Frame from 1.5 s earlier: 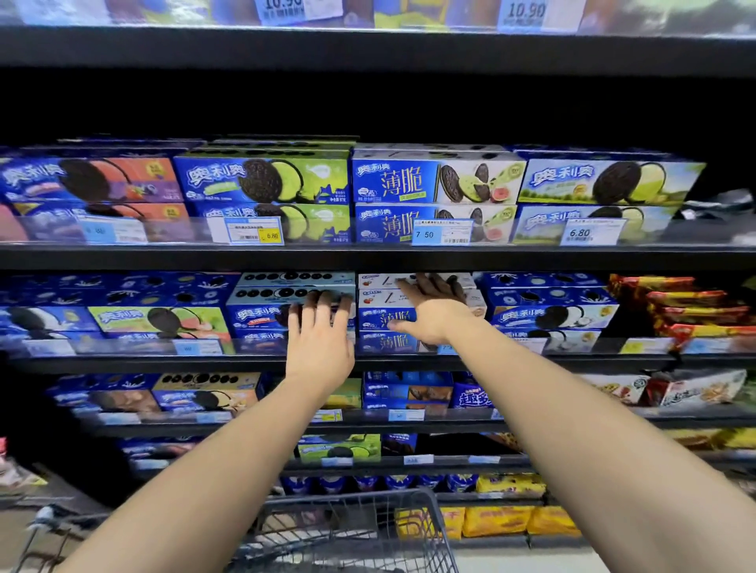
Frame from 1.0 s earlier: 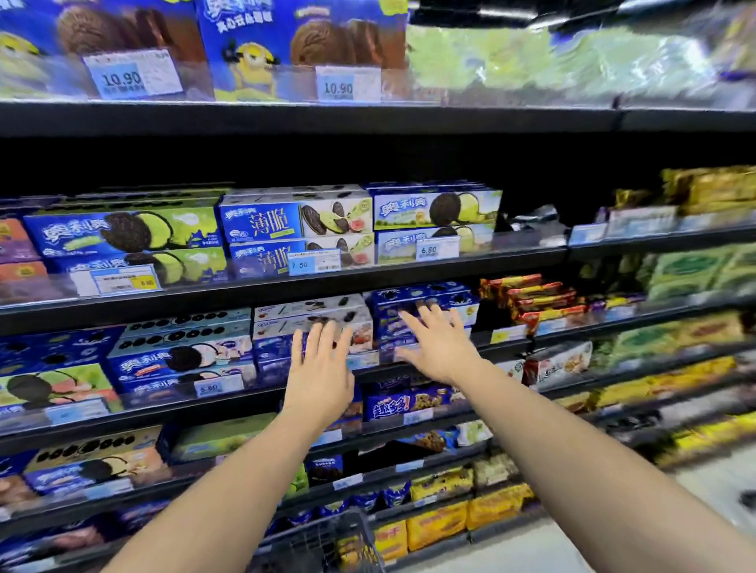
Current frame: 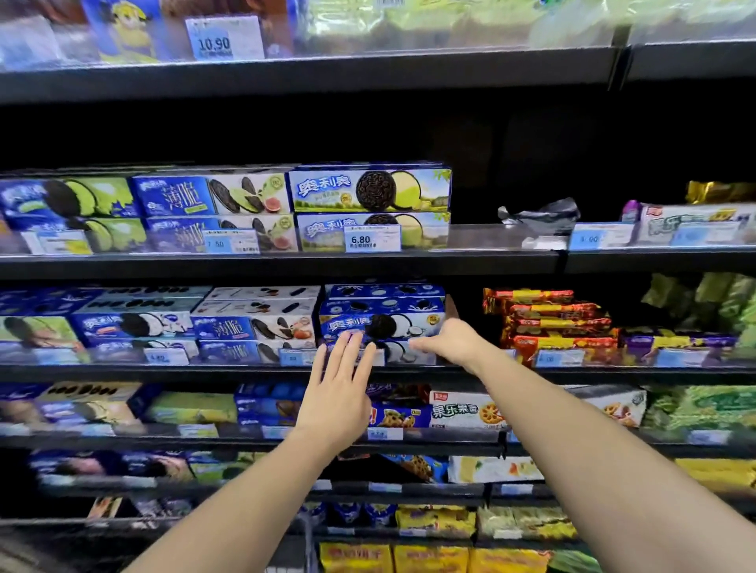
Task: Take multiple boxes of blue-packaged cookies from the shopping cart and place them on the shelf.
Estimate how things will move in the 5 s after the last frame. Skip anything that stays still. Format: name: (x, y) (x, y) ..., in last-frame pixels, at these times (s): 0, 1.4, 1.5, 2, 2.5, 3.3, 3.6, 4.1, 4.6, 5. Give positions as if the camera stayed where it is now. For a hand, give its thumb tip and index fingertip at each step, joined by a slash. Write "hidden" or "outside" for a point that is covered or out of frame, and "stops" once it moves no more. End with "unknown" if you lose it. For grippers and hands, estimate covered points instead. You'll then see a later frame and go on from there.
left hand: (364, 389)/(367, 339) (242, 470)/(242, 429) (243, 474)/(241, 437) (250, 420)/(230, 430) (256, 406)/(242, 386) (158, 464)/(158, 437) (88, 474)/(87, 448) (51, 463)/(49, 437) (54, 443)/(58, 415) (47, 445)/(53, 417)
right hand: (406, 343)/(422, 353) (307, 451)/(327, 409) (305, 447)/(325, 405) (298, 422)/(328, 376) (307, 409)/(330, 373) (247, 450)/(278, 416) (167, 463)/(195, 424) (103, 454)/(133, 418) (107, 445)/(136, 419) (107, 442)/(134, 422)

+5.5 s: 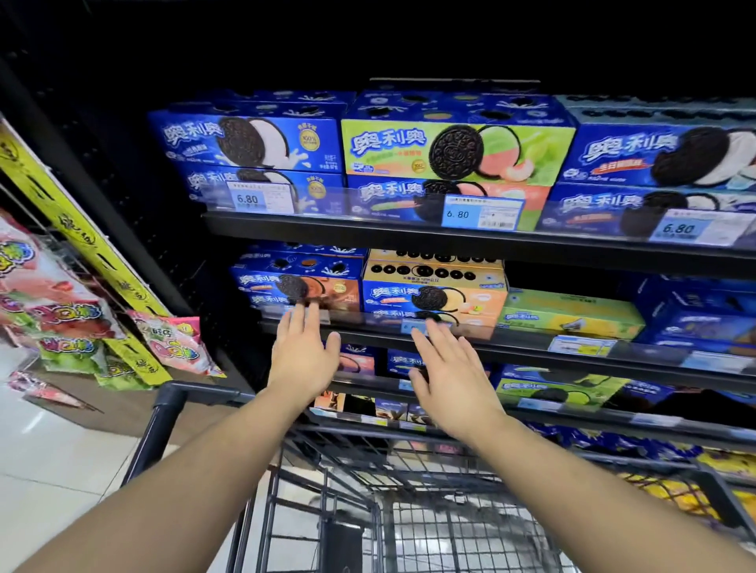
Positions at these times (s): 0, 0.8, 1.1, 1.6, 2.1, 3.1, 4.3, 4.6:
left hand: (332, 330)/(309, 302) (364, 364)/(351, 332) (460, 442)/(446, 399) outside outside unknown
right hand: (415, 365)/(417, 324) (458, 389)/(458, 345) (604, 485)/(608, 419) outside unknown

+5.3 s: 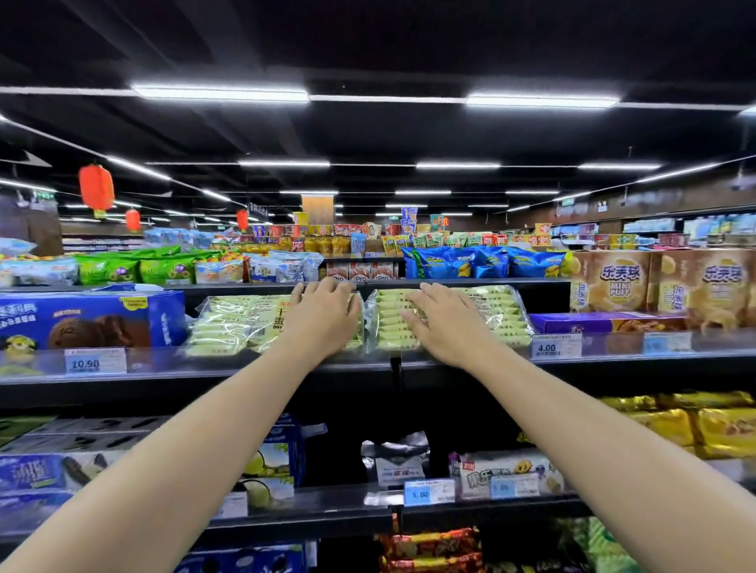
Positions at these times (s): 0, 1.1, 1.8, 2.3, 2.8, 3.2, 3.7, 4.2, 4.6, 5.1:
gold 3+2 biscuit pack: (656, 426) (656, 426) (624, 427) (632, 427) (652, 428) (648, 429) stops
left hand: (355, 295)/(351, 287) (624, 444)/(600, 415) (615, 439)/(563, 391) (613, 424)/(567, 392) (688, 441)/(639, 396) (689, 435)/(648, 401) outside/(742, 495) outside outside/(749, 536) outside/(747, 538)
right hand: (406, 312)/(409, 292) (700, 472)/(670, 434) (658, 454)/(616, 393) (652, 430)/(622, 393) (732, 441)/(680, 389) (720, 432)/(686, 393) outside outside outside outside

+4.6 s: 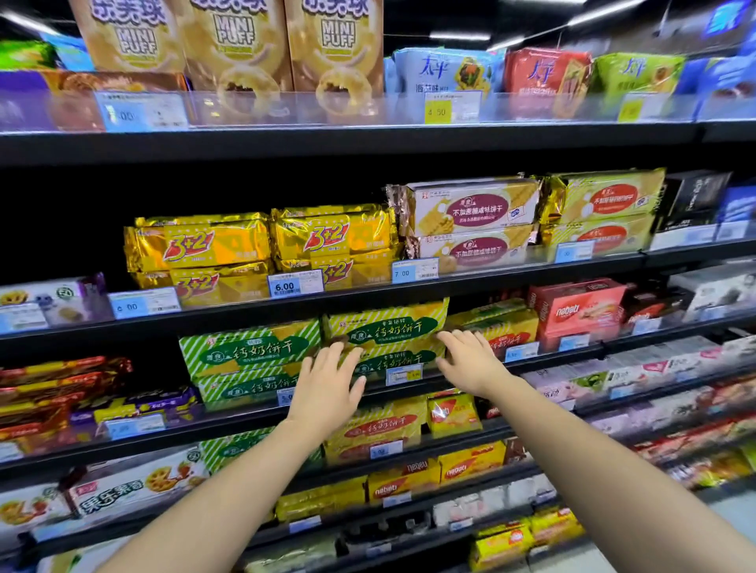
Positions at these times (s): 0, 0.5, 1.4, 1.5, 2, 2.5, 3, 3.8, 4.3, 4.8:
left hand: (362, 374)/(355, 345) (362, 373)/(356, 348) (373, 478)/(360, 449) (366, 482)/(355, 453) (352, 470)/(345, 437) (353, 477)/(350, 448) (367, 489)/(355, 454) (417, 250)/(400, 221) (531, 140)/(515, 106) (510, 69)/(486, 43)
right hand: (438, 357)/(438, 335) (439, 358)/(435, 334) (442, 442)/(426, 415) (435, 446)/(423, 421) (412, 442)/(411, 421) (418, 452)/(412, 424) (430, 463)/(413, 428) (485, 239)/(474, 203) (604, 137)/(595, 102) (634, 75)/(637, 43)

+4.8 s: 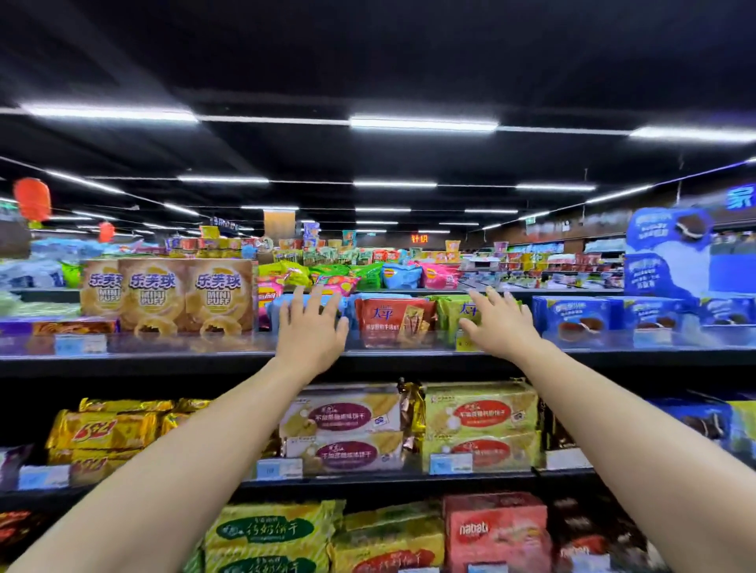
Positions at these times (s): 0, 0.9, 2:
left hand: (343, 317)/(335, 295) (379, 410)/(382, 391) (341, 429)/(334, 388)
right hand: (461, 318)/(470, 291) (467, 400)/(465, 372) (439, 421)/(451, 403)

